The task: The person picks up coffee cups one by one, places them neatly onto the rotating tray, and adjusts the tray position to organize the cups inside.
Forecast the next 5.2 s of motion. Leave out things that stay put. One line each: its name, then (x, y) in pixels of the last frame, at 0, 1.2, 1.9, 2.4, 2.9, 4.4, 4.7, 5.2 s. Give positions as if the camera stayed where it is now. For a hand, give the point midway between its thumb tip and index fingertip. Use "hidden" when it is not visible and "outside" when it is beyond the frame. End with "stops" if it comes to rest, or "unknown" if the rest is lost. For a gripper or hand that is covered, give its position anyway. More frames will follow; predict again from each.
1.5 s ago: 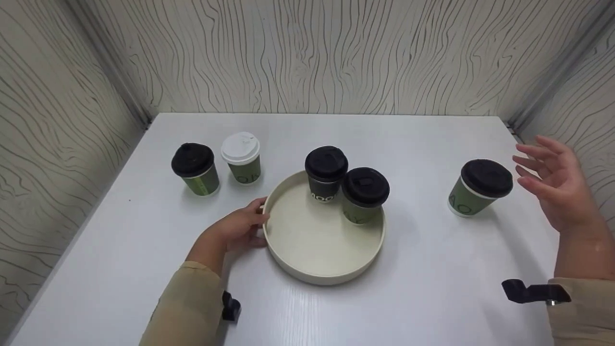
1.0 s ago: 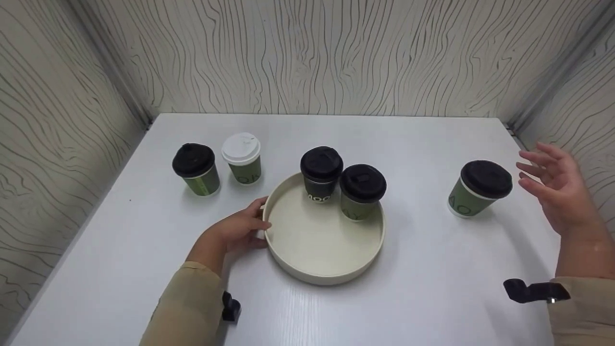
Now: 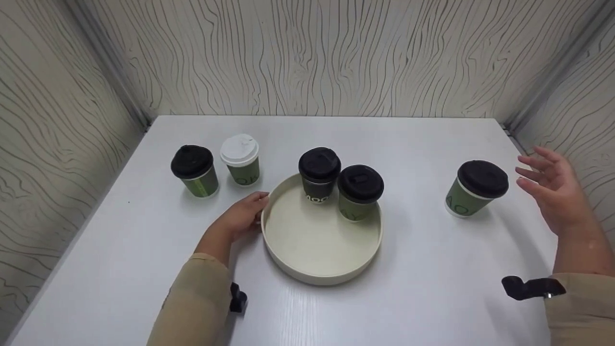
dark cup with white lettering and black lid: (319, 175) (309, 176) (307, 177) (306, 177) (306, 177) (296, 182) stops
small green cup with black lid: (359, 193) (352, 186) (351, 184) (350, 185) (350, 185) (340, 179) stops
left hand: (280, 205) (278, 216) (277, 216) (278, 208) (280, 206) (280, 218) stops
right hand: (532, 174) (528, 178) (516, 180) (507, 181) (503, 181) (492, 188) stops

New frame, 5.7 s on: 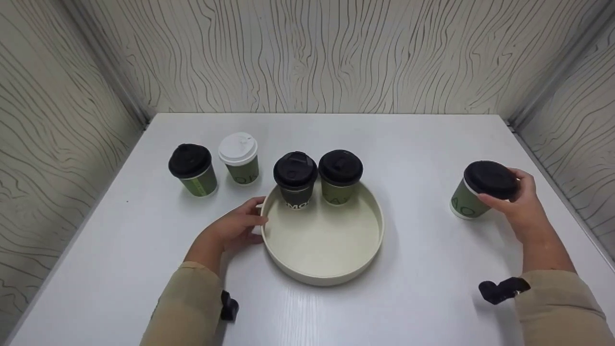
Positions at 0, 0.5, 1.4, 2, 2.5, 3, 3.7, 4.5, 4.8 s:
large green cup with black lid: (482, 190) (484, 193) (485, 193) (486, 190) (468, 178) (438, 175) (399, 185) (373, 201) (372, 205)
right hand: (501, 190) (504, 192) (505, 193) (505, 192) (490, 181) (460, 178) (418, 188) (391, 203) (387, 207)

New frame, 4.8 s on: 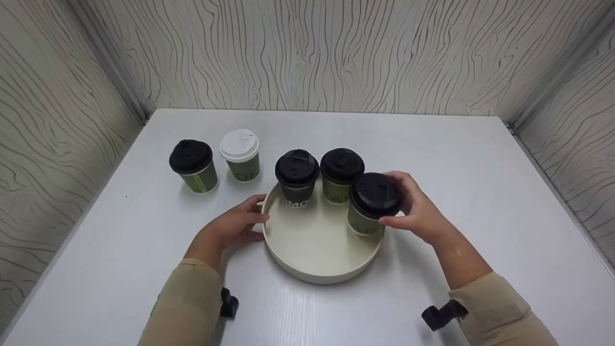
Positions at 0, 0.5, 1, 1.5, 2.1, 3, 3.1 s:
right hand: (389, 206) (387, 211) (385, 213) (384, 212) (389, 210) (416, 185) unknown

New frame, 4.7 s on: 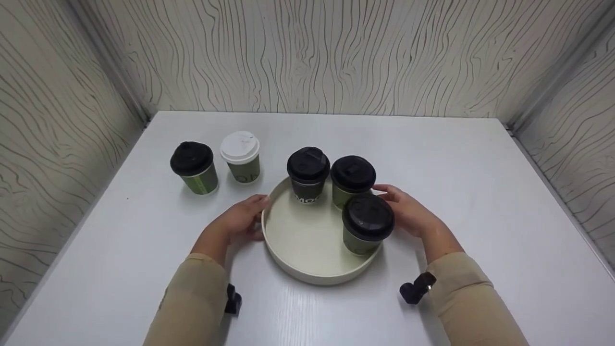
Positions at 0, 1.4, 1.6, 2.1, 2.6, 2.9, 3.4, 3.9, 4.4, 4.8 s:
large green cup with black lid: (366, 224) (363, 230) (362, 231) (358, 235) (352, 239) (349, 241) stops
dark cup with white lettering and black lid: (308, 175) (314, 174) (315, 174) (320, 173) (328, 174) stops
small green cup with black lid: (352, 181) (357, 184) (357, 184) (362, 189) (366, 195) stops
left hand: (280, 207) (270, 205) (262, 202) (256, 196) (256, 196) (254, 198) (254, 197) (255, 196) (254, 193) (246, 179)
right hand: (379, 203) (380, 214) (381, 215) (382, 222) (383, 230) (383, 233) (387, 224) (384, 216) (382, 219) (382, 220)

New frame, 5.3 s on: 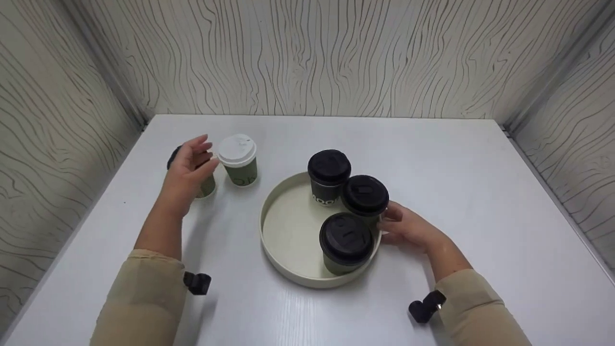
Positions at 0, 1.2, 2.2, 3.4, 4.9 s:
green striped cup with black flip-tab lid: (196, 176) (196, 176) (198, 173) (203, 184) (222, 171)
left hand: (221, 155) (185, 162) (202, 175) (205, 186) (225, 173)

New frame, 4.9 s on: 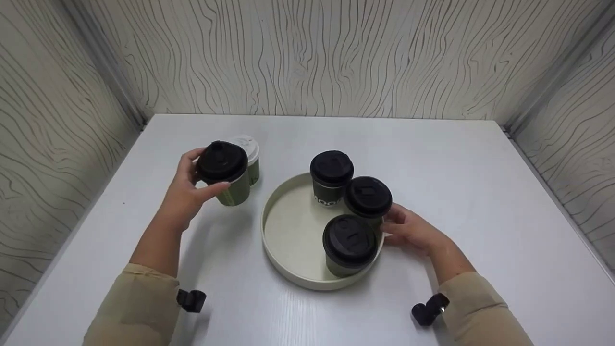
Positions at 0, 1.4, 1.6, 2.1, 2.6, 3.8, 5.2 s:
green striped cup with black flip-tab lid: (225, 173) (280, 176) (283, 179) (289, 188) (290, 191) (290, 190) hidden
left hand: (227, 174) (281, 177) (285, 180) (292, 187) stops

